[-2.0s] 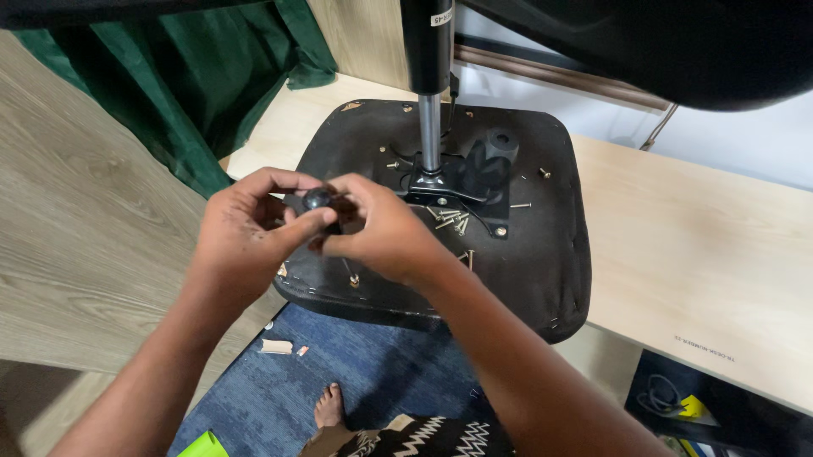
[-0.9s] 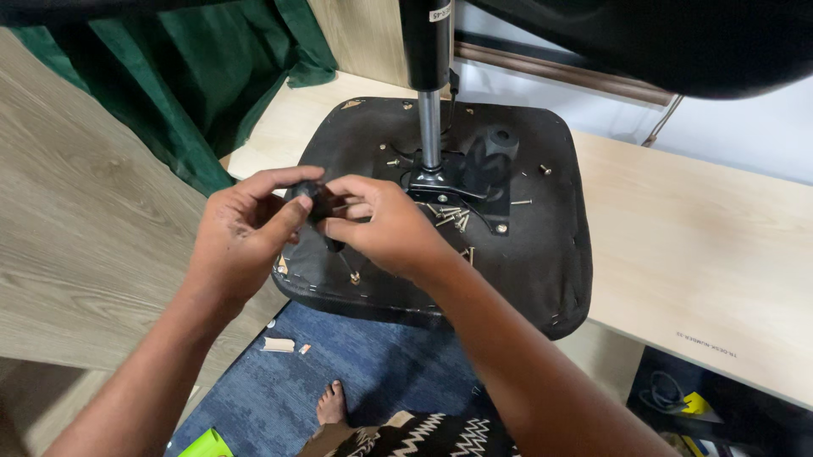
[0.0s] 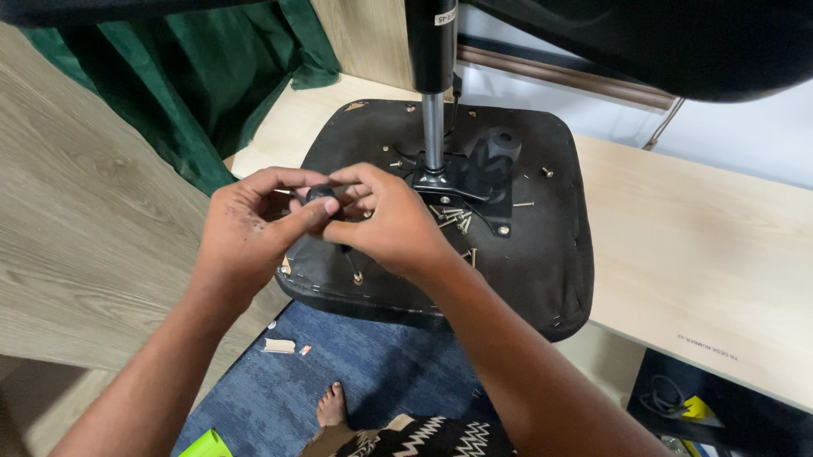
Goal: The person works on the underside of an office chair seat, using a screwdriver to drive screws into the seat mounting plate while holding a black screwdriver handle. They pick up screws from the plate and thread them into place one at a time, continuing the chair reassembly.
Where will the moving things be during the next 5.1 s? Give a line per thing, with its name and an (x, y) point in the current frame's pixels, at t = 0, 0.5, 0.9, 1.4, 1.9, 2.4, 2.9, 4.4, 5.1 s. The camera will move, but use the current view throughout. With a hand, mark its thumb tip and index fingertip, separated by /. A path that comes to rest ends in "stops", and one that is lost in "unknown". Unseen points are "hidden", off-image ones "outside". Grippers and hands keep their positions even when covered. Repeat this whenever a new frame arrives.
black-handled screwdriver: (333, 222) (320, 224) (341, 214) (341, 207) (301, 211) (272, 212) (278, 212) (185, 203) (203, 217)
small metal screw: (358, 277) (349, 286) (369, 275) (370, 270) (332, 267) (303, 261) (292, 254) (220, 251) (236, 261)
left hand: (326, 210)/(325, 188) (316, 207)/(303, 182) (339, 201)/(326, 172) (332, 195)/(318, 166) (298, 198)/(288, 174) (261, 208)/(263, 176) (276, 206)/(273, 182) (215, 234)/(227, 212) (239, 258)/(247, 249)
right hand: (327, 231)/(329, 189) (312, 234)/(313, 198) (334, 228)/(335, 180) (333, 227)/(332, 177) (302, 231)/(299, 198) (269, 224)/(282, 190) (275, 224)/(278, 204) (178, 207)/(183, 182) (147, 206)/(156, 182)

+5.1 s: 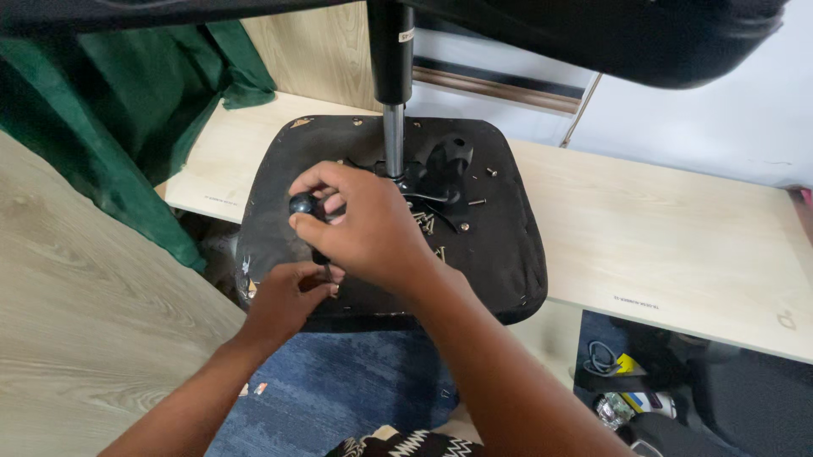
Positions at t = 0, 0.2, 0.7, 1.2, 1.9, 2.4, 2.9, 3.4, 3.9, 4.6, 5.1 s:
black-handled screwdriver: (315, 237) (321, 239) (340, 234) (348, 227) (353, 224) (361, 229) (362, 228) (364, 230) (361, 233) (352, 233) (352, 232)
small metal screw: (333, 291) (338, 290) (342, 290) (347, 281) (358, 279) (361, 282) (361, 282) (361, 283) (364, 283) (373, 282) (382, 280)
left hand: (334, 286)/(338, 275) (341, 291)/(342, 284) (345, 293)/(342, 285) (351, 288)/(345, 283) (354, 288)/(352, 282) (358, 288)/(355, 279) (359, 289)/(352, 282) (359, 290)/(352, 281) (360, 289)/(351, 281) (362, 283)/(358, 278) (362, 276)/(359, 270)
right hand: (295, 223)/(294, 192) (308, 228)/(297, 197) (329, 221)/(318, 194) (335, 211)/(324, 183) (324, 209)/(324, 189) (347, 207)/(335, 179) (353, 205)/(339, 168) (344, 215)/(333, 178) (345, 217)/(335, 184) (348, 213)/(336, 185) (354, 208)/(328, 180)

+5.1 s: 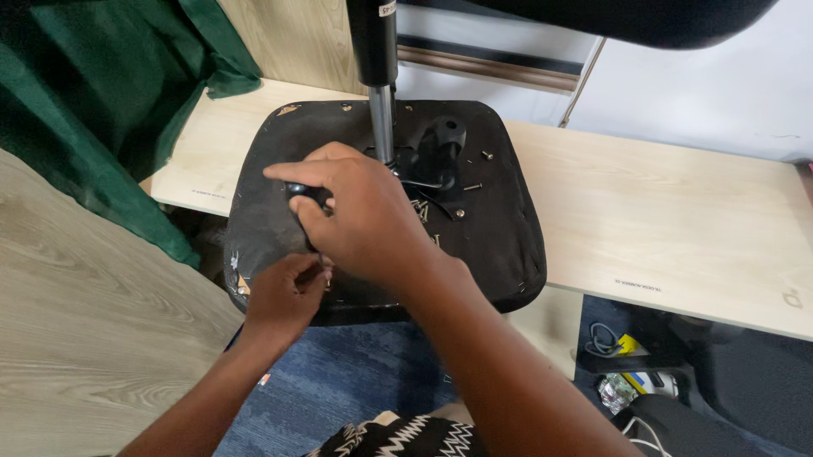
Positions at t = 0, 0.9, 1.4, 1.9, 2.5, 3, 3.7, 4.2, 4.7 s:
black-handled screwdriver: (310, 227) (310, 226) (308, 228) (309, 230) (310, 224) (314, 227) (315, 223) (318, 226) (331, 230)
small metal screw: (328, 283) (323, 288) (326, 286) (329, 286) (328, 288) (332, 291) (337, 286) (341, 287) (345, 295)
left hand: (331, 273)/(328, 266) (327, 270)/(327, 268) (327, 270)/(328, 269) (323, 263)/(327, 262) (327, 263)/(334, 251) (320, 257)/(334, 252) (324, 252)/(326, 263) (329, 254)/(317, 269) (332, 260)/(341, 262)
right hand: (296, 203)/(266, 171) (295, 202)/(275, 170) (276, 207)/(267, 171) (277, 209)/(267, 169) (295, 206)/(271, 167) (304, 200)/(280, 160) (297, 198)/(287, 152) (279, 212)/(293, 176) (328, 204)/(308, 179)

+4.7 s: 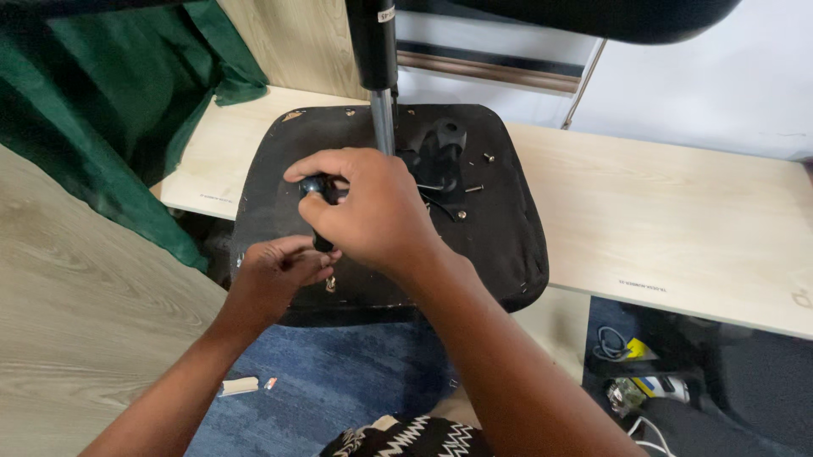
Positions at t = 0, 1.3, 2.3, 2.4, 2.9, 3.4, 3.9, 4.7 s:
black-handled screwdriver: (320, 226) (319, 221) (310, 213) (313, 211) (314, 214) (329, 211) (319, 216) (319, 218)
left hand: (323, 256)/(332, 258) (329, 261)/(333, 258) (330, 263)/(336, 255) (330, 261)/(336, 255) (330, 265)/(335, 259) (336, 288)/(340, 267) (334, 281)/(334, 272) (334, 280)/(334, 272)
right hand: (312, 199)/(295, 176) (309, 194)/(288, 162) (279, 186)/(277, 143) (300, 184)/(290, 148) (289, 196)/(287, 159) (312, 182)/(309, 154) (286, 196)/(281, 162) (299, 211)/(283, 175)

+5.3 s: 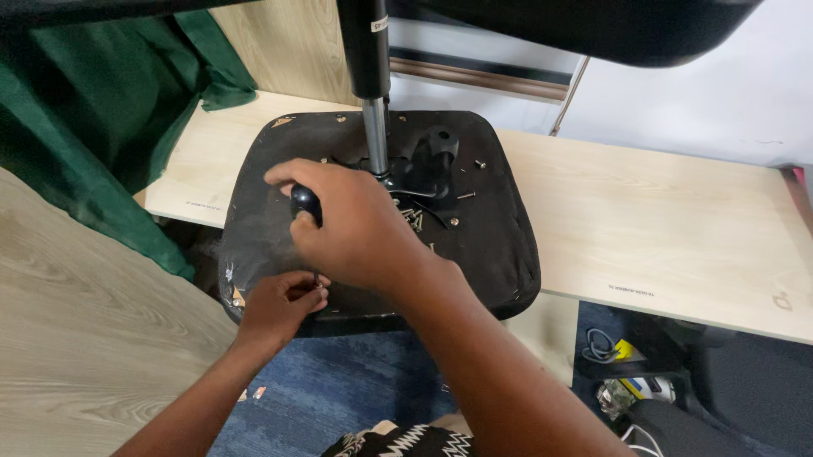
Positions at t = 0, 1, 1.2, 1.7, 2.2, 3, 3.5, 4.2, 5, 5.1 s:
black-handled screwdriver: (310, 231) (286, 232) (281, 236) (291, 228) (294, 227) (295, 232) (299, 232) (299, 228) (301, 221) (299, 221)
left hand: (324, 291)/(328, 285) (323, 291)/(323, 287) (324, 296)/(319, 291) (324, 290)/(322, 283) (320, 291)/(323, 280) (326, 292)/(321, 290) (325, 293)/(320, 290) (324, 290)/(320, 286) (319, 275)/(318, 268) (319, 274)/(322, 271)
right hand: (300, 217)/(273, 180) (264, 222)/(243, 183) (250, 232)/(235, 196) (269, 216)/(255, 186) (269, 219)/(263, 182) (285, 221)/(275, 180) (286, 218)/(267, 183) (282, 213)/(272, 168) (290, 207)/(270, 170) (276, 209)/(266, 166)

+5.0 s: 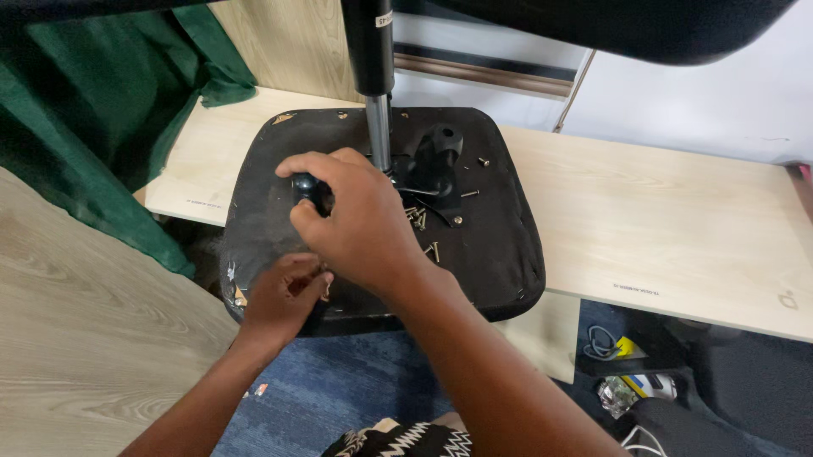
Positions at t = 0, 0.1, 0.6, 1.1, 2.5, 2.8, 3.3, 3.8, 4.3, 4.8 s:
black-handled screwdriver: (314, 222) (311, 222) (314, 229) (326, 231) (312, 227) (307, 228) (305, 235) (305, 245) (310, 237) (319, 228)
small metal screw: (327, 292) (327, 291) (327, 293) (328, 297) (329, 295) (327, 298) (314, 312) (313, 317) (330, 307) (350, 288)
right hand: (306, 209)/(285, 170) (292, 211)/(281, 166) (282, 212)/(281, 175) (299, 204)/(298, 160) (292, 218)/(287, 170) (295, 218)/(277, 173) (289, 214)/(273, 172) (263, 236)/(265, 193) (285, 226)/(269, 174) (305, 212)/(286, 170)

